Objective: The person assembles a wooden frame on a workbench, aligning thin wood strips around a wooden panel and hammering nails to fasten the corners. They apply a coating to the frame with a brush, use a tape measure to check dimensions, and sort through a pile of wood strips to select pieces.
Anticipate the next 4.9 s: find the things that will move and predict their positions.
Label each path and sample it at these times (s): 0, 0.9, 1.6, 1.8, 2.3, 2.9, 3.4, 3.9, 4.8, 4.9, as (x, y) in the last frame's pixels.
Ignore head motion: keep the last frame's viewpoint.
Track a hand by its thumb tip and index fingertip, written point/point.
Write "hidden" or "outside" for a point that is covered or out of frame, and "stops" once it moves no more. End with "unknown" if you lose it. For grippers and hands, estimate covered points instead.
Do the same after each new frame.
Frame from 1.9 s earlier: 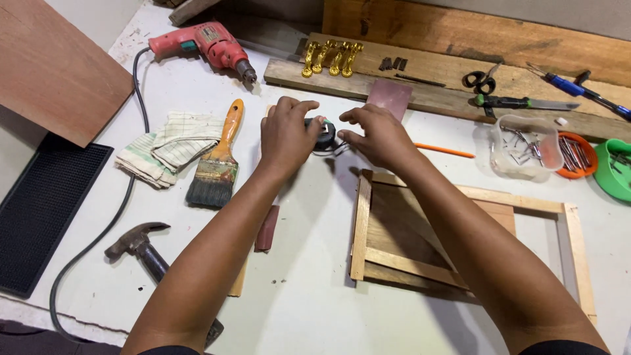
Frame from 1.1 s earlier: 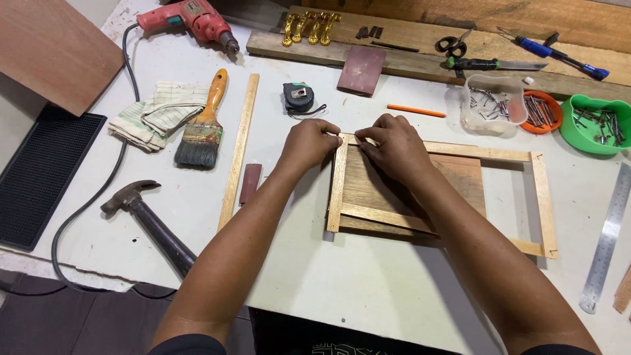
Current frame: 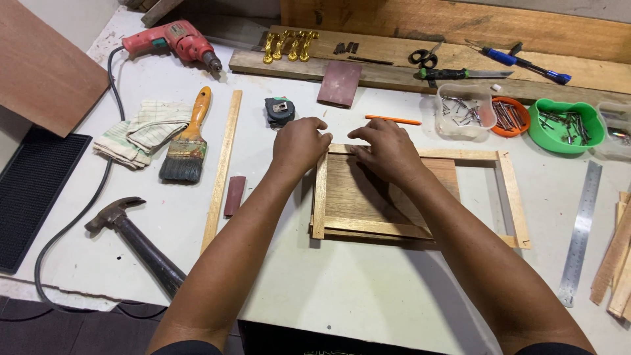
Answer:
small metal nail: hidden hidden hidden hidden (480, 99) (464, 97) (352, 136) (334, 142) stops
left hand: (330, 138)/(324, 131) (467, 131)/(468, 121) (454, 98)/(453, 101) (452, 102)/(451, 104) (466, 101)/(465, 100) (461, 104)/(455, 104) (349, 142)/(344, 140) (325, 151)/(326, 137) (331, 156)/(326, 138) (332, 156)/(326, 139)
right hand: (351, 152)/(353, 137) (498, 143)/(502, 132) (486, 116)/(487, 109) (474, 126)/(477, 119) (481, 107)/(485, 101) (469, 95)/(465, 92) (354, 132)/(354, 130) (340, 138)/(342, 134) stops

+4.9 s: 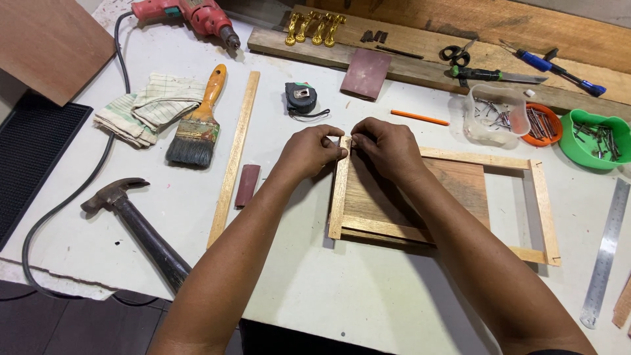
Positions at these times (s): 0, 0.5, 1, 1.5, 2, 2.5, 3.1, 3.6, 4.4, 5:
claw hammer with black handle: (140, 227) (140, 227) (140, 227) (140, 227) (140, 227) (140, 227) (162, 228) (163, 226) (380, 175) (385, 158)
small metal nail: (352, 142) (346, 141) (343, 148) stops
left hand: (345, 154)/(340, 136) (345, 154)/(340, 136) (344, 154)/(339, 138) (344, 155)/(337, 138) (342, 159)/(336, 140) (254, 167)/(260, 143) (120, 211)/(116, 190) (102, 201)/(97, 184) (334, 135)/(333, 115) (341, 154)/(338, 138)
right hand: (354, 137)/(357, 133) (349, 138)/(351, 131) (345, 148)/(347, 141) (345, 141)/(347, 138) (347, 151)/(348, 135) (259, 175)/(251, 159) (140, 239)/(137, 207) (141, 236)/(130, 200) (362, 167)/(365, 135) (372, 163)/(369, 132)

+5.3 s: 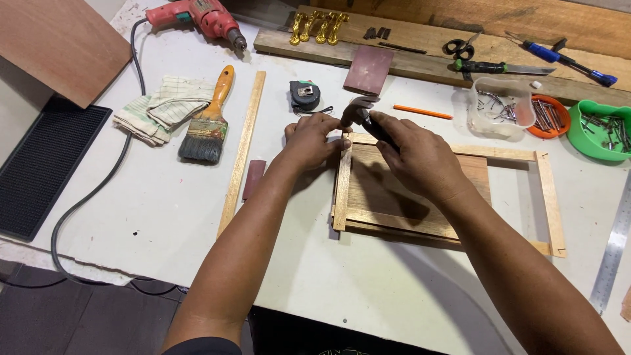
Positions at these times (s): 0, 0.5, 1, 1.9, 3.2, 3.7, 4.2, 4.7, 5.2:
claw hammer with black handle: (389, 141) (391, 141) (392, 146) (396, 142) (199, 205) (182, 214) (163, 214) stops
wooden frame with panel: (446, 193) (446, 193) (446, 193) (446, 193) (446, 193) (446, 193) (446, 193) (446, 193) (431, 186)
left hand: (351, 146)/(348, 132) (351, 144)/(348, 131) (351, 145)/(349, 131) (350, 144)/(349, 131) (149, 172)/(140, 157) (138, 195)/(131, 182) (259, 148)/(261, 128) (351, 150)/(332, 117) (346, 138)/(332, 127)
right hand: (379, 146)/(376, 113) (380, 147)/(374, 113) (379, 151)/(373, 120) (382, 144)/(381, 110) (179, 193)/(182, 161) (164, 208)/(171, 186) (269, 171)/(270, 152) (381, 176)/(386, 163) (387, 144)/(388, 132)

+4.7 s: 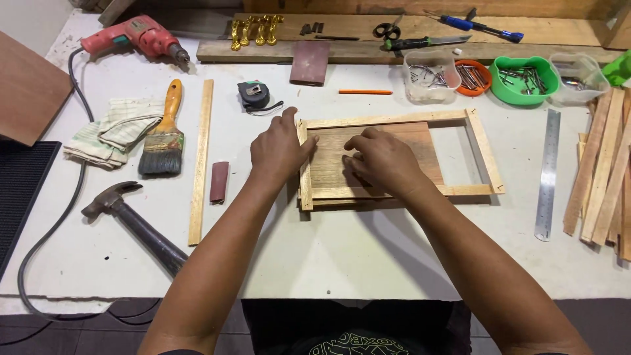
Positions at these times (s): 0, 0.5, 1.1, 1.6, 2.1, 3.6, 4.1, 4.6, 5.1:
wooden frame with panel: (396, 160) (395, 164) (392, 159) (400, 149) (409, 141) (409, 140) (419, 146) stops
left hand: (316, 141)/(294, 114) (311, 132)/(296, 124) (321, 154)/(291, 156) (330, 143)/(302, 142) (329, 152)/(302, 135) (318, 179)/(313, 171) (317, 181)/(314, 168) (262, 188)/(254, 177) (208, 196)/(199, 187)
right hand: (347, 160)/(350, 149) (349, 132)/(349, 121) (382, 167)/(410, 129) (394, 156)/(420, 125) (361, 163)/(364, 143) (339, 179)/(338, 169) (337, 178)/(337, 166) (268, 183)/(262, 169) (217, 199)/(208, 183)

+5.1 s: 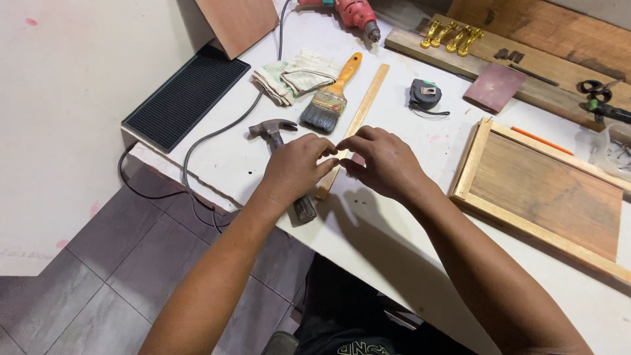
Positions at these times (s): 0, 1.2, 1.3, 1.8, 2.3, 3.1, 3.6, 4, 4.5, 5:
small metal nail: hidden hidden hidden hidden (583, 142) (497, 143) (435, 176) (431, 177) stops
left hand: (337, 161)/(330, 151) (587, 130)/(579, 127) (579, 127)/(572, 129) (568, 130)/(565, 130) (585, 133)/(577, 132) (501, 147)/(489, 143) (440, 174)/(437, 163) (438, 173)/(438, 160) stops
right hand: (344, 166)/(342, 150) (599, 150)/(594, 145) (592, 145)/(592, 144) (579, 154)/(580, 146) (602, 149)/(603, 148) (508, 143)/(506, 142) (442, 182)/(442, 177) (439, 182)/(441, 177) stops

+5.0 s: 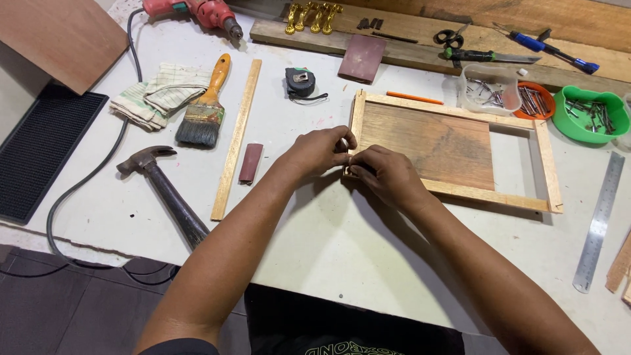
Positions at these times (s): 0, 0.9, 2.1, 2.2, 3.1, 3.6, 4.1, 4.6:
claw hammer with black handle: (169, 195) (169, 195) (269, 162) (308, 157) (411, 171) stops
small metal nail: (349, 163) hidden hidden hidden (354, 176) stops
left hand: (350, 162)/(350, 148) (270, 151)/(268, 146) (232, 137)/(219, 114) (267, 128)/(259, 105) (348, 183)/(353, 156) (351, 184)/(358, 156) (353, 188)/(359, 156) (353, 185)/(357, 160)
right hand: (353, 171)/(355, 163) (272, 162)/(272, 151) (263, 177)/(258, 128) (304, 169)/(300, 118) (386, 176)/(384, 152) (389, 173)/(390, 149) (387, 174)/(390, 152) (387, 170)/(388, 142)

